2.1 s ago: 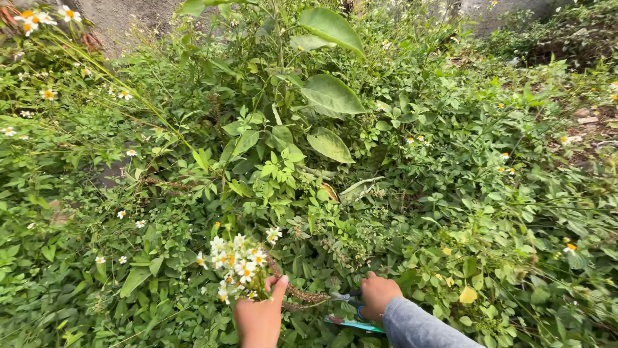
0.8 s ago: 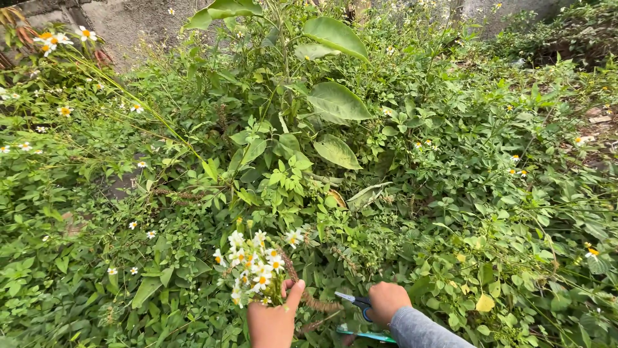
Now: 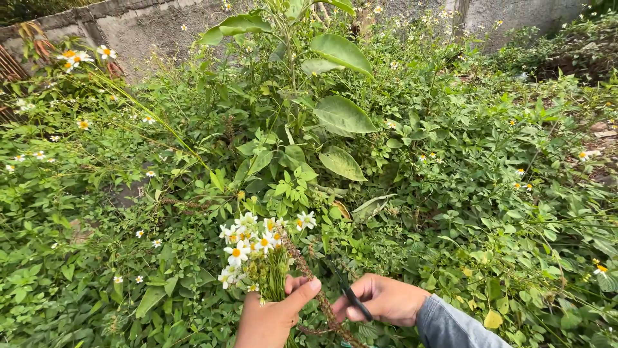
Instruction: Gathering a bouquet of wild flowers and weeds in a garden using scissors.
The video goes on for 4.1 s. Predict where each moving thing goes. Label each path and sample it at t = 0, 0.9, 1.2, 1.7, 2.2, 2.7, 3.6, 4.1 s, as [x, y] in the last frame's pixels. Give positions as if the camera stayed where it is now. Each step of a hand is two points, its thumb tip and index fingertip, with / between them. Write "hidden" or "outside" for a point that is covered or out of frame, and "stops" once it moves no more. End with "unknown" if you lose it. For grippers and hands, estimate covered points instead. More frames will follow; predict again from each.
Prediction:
bouquet of white wildflowers: [259, 253] [253, 286] [203, 290] [184, 294] [262, 285] [295, 289] [259, 286] [250, 321]
black and blue scissors: [348, 292] [354, 239] [356, 242] [369, 257] [391, 209] [394, 208] [370, 259] [373, 325]
long brown seed stalk: [317, 288] [330, 246] [334, 253] [343, 265] [370, 238] [368, 216] [298, 217] [271, 246]
left hand: [313, 282]/[291, 291] [303, 290]/[291, 312] [257, 278]/[267, 284] [233, 278]/[231, 281] [307, 299]/[305, 311] [343, 316]/[332, 322] [307, 303]/[291, 317] [300, 331]/[292, 334]
right hand: [351, 313]/[336, 306] [347, 264]/[342, 260] [357, 272]/[352, 268] [373, 273]/[369, 276] [371, 224]/[375, 232] [370, 220]/[369, 223] [372, 277]/[377, 274] [393, 330]/[391, 314]

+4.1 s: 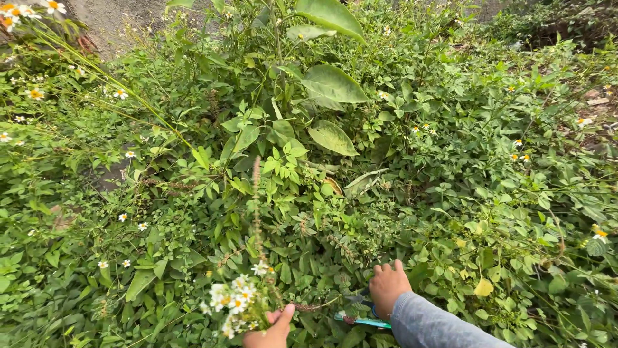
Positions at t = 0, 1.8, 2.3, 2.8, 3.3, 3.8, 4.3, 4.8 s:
bouquet of white wildflowers: [239, 303] hidden hidden [275, 291] [280, 297] [283, 285] [284, 275] [298, 257]
black and blue scissors: [363, 300] [366, 284] [366, 289] [372, 292] [366, 291] [360, 287] [362, 288] [365, 235]
long brown seed stalk: [258, 227] hidden hidden [249, 232] [256, 235] [260, 222] [258, 216] [265, 177]
right hand: [383, 304]/[381, 288] [377, 278]/[381, 278] [386, 286]/[386, 273] [390, 305]/[386, 273] [385, 299]/[386, 281] [361, 298]/[359, 292] [368, 309]/[364, 306] [364, 256]/[359, 254]

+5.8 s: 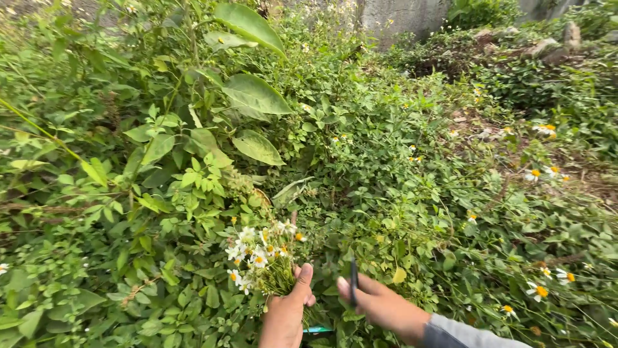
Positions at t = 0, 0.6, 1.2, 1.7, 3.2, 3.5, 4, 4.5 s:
bouquet of white wildflowers: [266, 261] [275, 264] [333, 269] [345, 271] [245, 269] [244, 267] [233, 270] [236, 273]
black and blue scissors: [353, 278] [468, 274] [433, 265] [427, 271] [553, 189] [579, 235] [432, 193] [445, 205]
long brown seed stalk: [237, 184] [246, 185] [312, 180] [332, 208] [204, 189] [203, 191] [192, 193] [197, 197]
left hand: [305, 268]/[301, 272] [313, 267]/[312, 271] [378, 284]/[370, 300] [395, 297]/[384, 304] [301, 275]/[287, 279] [298, 272]/[285, 274] [288, 276]/[276, 280] [289, 278]/[278, 281]
right hand: [341, 284]/[339, 287] [450, 277]/[459, 297] [433, 279]/[447, 269] [436, 289]/[442, 270] [537, 200]/[527, 203] [559, 222]/[555, 226] [430, 202]/[442, 214] [443, 217]/[454, 225]

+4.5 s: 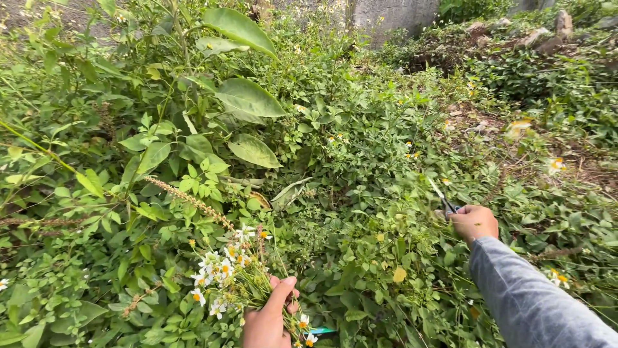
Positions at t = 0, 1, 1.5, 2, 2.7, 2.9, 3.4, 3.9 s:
bouquet of white wildflowers: [237, 277] [285, 301] [277, 290] [252, 264] [249, 274] [243, 280] [215, 287] [264, 274]
black and blue scissors: [446, 203] [467, 236] [484, 194] [410, 183] [343, 235] [338, 238] [332, 263] [330, 276]
long brown seed stalk: [195, 202] [264, 218] [244, 207] [216, 189] [221, 201] [213, 218] [162, 224] [247, 199]
left hand: [290, 281]/[279, 285] [337, 309]/[323, 300] [331, 305]/[317, 309] [304, 273]/[291, 278] [295, 285]/[287, 289] [295, 287]/[288, 292] [273, 284]/[262, 291] [307, 299]/[307, 299]
right hand: [444, 215]/[455, 223] [455, 245]/[466, 251] [467, 201]/[477, 208] [382, 192]/[376, 181] [347, 236]/[335, 227] [332, 241]/[321, 224] [313, 261]/[306, 263] [307, 294]/[305, 295]

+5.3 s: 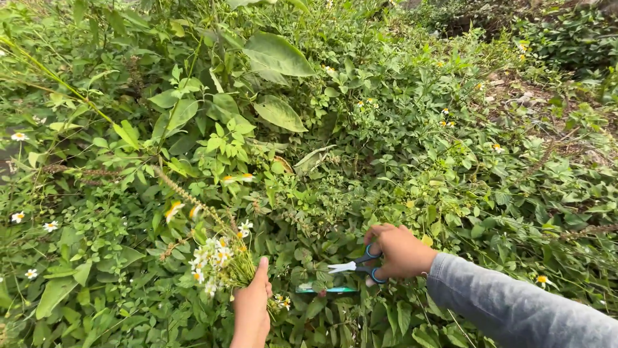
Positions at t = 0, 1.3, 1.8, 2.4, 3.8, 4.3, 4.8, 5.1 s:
bouquet of white wildflowers: [224, 259] [246, 249] [245, 248] [249, 244] [259, 248] [262, 252] [265, 250] [272, 245]
black and blue scissors: [357, 265] [426, 239] [428, 234] [422, 188] [378, 209] [401, 173] [404, 179] [426, 168]
long brown seed stalk: [195, 201] [222, 181] [221, 182] [226, 176] [246, 198] [246, 201] [245, 198] [256, 189]
left hand: [262, 261]/[266, 272] [289, 257]/[287, 264] [289, 257]/[287, 263] [292, 254]/[290, 260] [299, 259]/[295, 276] [301, 257]/[298, 271] [304, 253]/[304, 262] [308, 249]/[309, 262]
right hand: [369, 287]/[375, 268] [418, 246]/[443, 258] [424, 237]/[440, 245] [408, 199]/[415, 173] [397, 210]/[388, 199] [409, 172]/[396, 159] [407, 188]/[384, 177] [399, 166]/[381, 147]

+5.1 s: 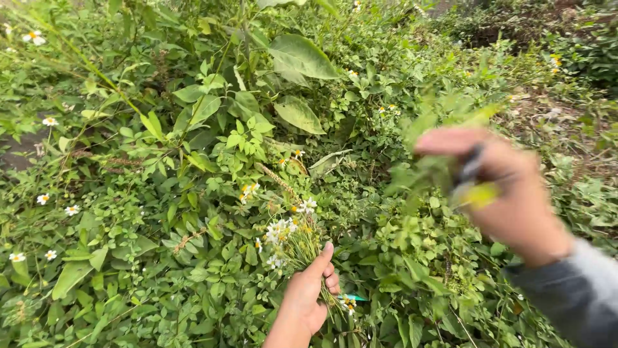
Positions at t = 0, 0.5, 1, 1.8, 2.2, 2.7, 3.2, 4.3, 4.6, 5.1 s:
bouquet of white wildflowers: [293, 240] [305, 241] [292, 239] [292, 241] [293, 241] [299, 239] [319, 251] [353, 247] [348, 246] [302, 222]
black and blue scissors: [467, 176] [361, 262] [453, 223] [471, 218] [461, 228] [515, 246] [489, 238] [507, 259] [483, 270] [434, 238]
long brown seed stalk: [282, 184] [301, 182] [280, 182] [283, 186] [284, 186] [294, 183] [317, 196] [351, 183] [346, 183] [290, 163]
left hand: [328, 247]/[328, 260] [337, 259]/[345, 262] [325, 247]/[327, 252] [326, 248]/[328, 254] [326, 247]/[328, 254] [334, 248]/[337, 254] [356, 269]/[358, 284] [398, 274]/[394, 278] [391, 274]/[388, 277] [345, 245]/[345, 250]
right hand: [437, 172]/[422, 151] [368, 271]/[342, 233] [439, 219]/[434, 248] [454, 217]/[453, 246] [450, 234]/[461, 253] [502, 243]/[506, 270] [484, 230]/[487, 257] [496, 269]/[511, 283] [486, 277]/[496, 283] [438, 257]/[440, 255]

